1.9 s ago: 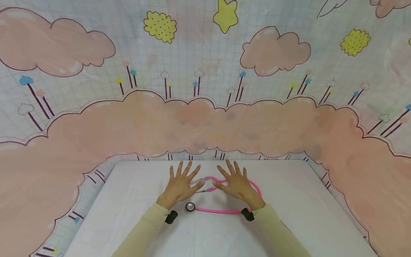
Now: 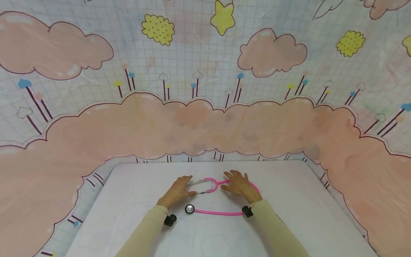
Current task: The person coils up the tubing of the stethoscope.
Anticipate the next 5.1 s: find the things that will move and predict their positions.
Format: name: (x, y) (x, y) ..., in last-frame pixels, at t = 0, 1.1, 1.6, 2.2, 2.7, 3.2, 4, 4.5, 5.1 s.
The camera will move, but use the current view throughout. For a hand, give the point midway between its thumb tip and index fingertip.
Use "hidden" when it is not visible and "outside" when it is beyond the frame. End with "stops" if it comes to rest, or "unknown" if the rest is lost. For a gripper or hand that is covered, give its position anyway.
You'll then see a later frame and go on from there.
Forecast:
pink stethoscope: (216, 184) (217, 183) (216, 179) (216, 176) (216, 176) (214, 175) (214, 179) (217, 183) (221, 186)
left hand: (191, 185) (190, 189) (194, 185) (193, 181) (193, 182) (191, 181) (192, 184) (194, 188) (198, 190)
right hand: (218, 179) (225, 180) (224, 176) (225, 175) (229, 177) (230, 174) (229, 174) (227, 172) (224, 168)

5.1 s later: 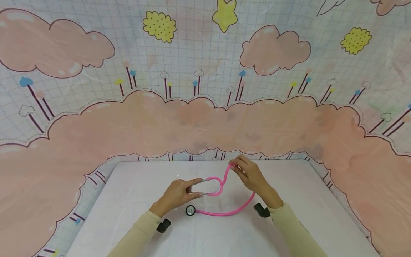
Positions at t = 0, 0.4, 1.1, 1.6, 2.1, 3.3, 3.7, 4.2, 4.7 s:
pink stethoscope: (222, 186) (224, 187) (227, 188) (228, 188) (228, 186) (221, 176) (221, 172) (220, 170) (217, 163)
left hand: (199, 189) (201, 190) (206, 192) (208, 192) (208, 189) (202, 180) (202, 176) (200, 174) (198, 167)
right hand: (225, 167) (221, 166) (213, 168) (211, 171) (208, 172) (206, 179) (207, 179) (207, 183) (206, 175)

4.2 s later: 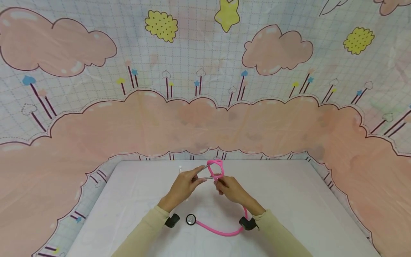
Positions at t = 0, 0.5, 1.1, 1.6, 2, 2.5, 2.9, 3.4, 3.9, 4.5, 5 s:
pink stethoscope: (221, 170) (218, 163) (212, 158) (211, 158) (210, 159) (213, 163) (214, 172) (217, 178) (219, 183) (222, 188) (222, 183)
left hand: (201, 174) (200, 167) (195, 160) (194, 159) (193, 161) (196, 165) (199, 172) (202, 180) (206, 187) (210, 191) (211, 186)
right hand: (209, 183) (207, 175) (207, 172) (209, 172) (213, 174) (217, 172) (216, 172) (217, 174) (217, 175) (219, 175) (216, 171)

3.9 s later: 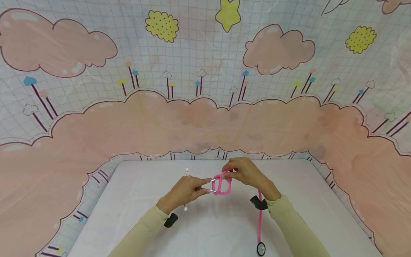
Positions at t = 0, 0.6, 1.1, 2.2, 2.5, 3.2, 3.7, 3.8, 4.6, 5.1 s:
pink stethoscope: (220, 183) (224, 189) (223, 183) (215, 171) (212, 169) (208, 171) (206, 173) (207, 173) (207, 176) (210, 178)
left hand: (207, 187) (212, 191) (213, 186) (203, 177) (200, 175) (197, 175) (195, 175) (196, 176) (197, 179) (199, 181)
right hand: (219, 176) (220, 175) (217, 172) (216, 179) (214, 182) (215, 189) (218, 193) stops

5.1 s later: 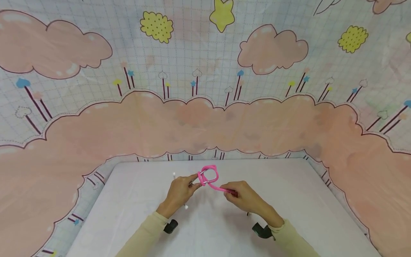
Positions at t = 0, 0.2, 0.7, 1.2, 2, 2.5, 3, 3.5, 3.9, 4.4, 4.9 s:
pink stethoscope: (207, 178) (209, 182) (214, 185) (215, 189) (219, 195) (215, 188) (208, 176) (204, 175) (204, 177) (204, 178) (205, 181)
left hand: (196, 181) (199, 184) (203, 188) (206, 192) (209, 197) (206, 190) (198, 181) (195, 180) (194, 180) (194, 181) (196, 184)
right hand: (217, 193) (215, 190) (216, 184) (214, 181) (214, 182) (213, 179) (214, 186) (208, 188) (206, 192) (206, 195) (205, 199)

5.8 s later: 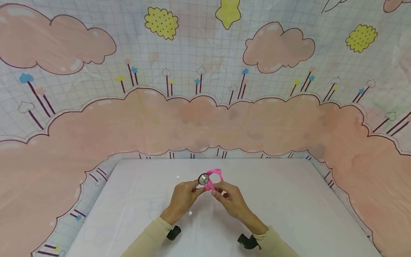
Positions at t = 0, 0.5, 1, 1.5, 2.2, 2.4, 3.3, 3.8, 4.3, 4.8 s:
right hand: (206, 191) (211, 188) (213, 187) (214, 183) (213, 181) (216, 179) (216, 179) (217, 176) stops

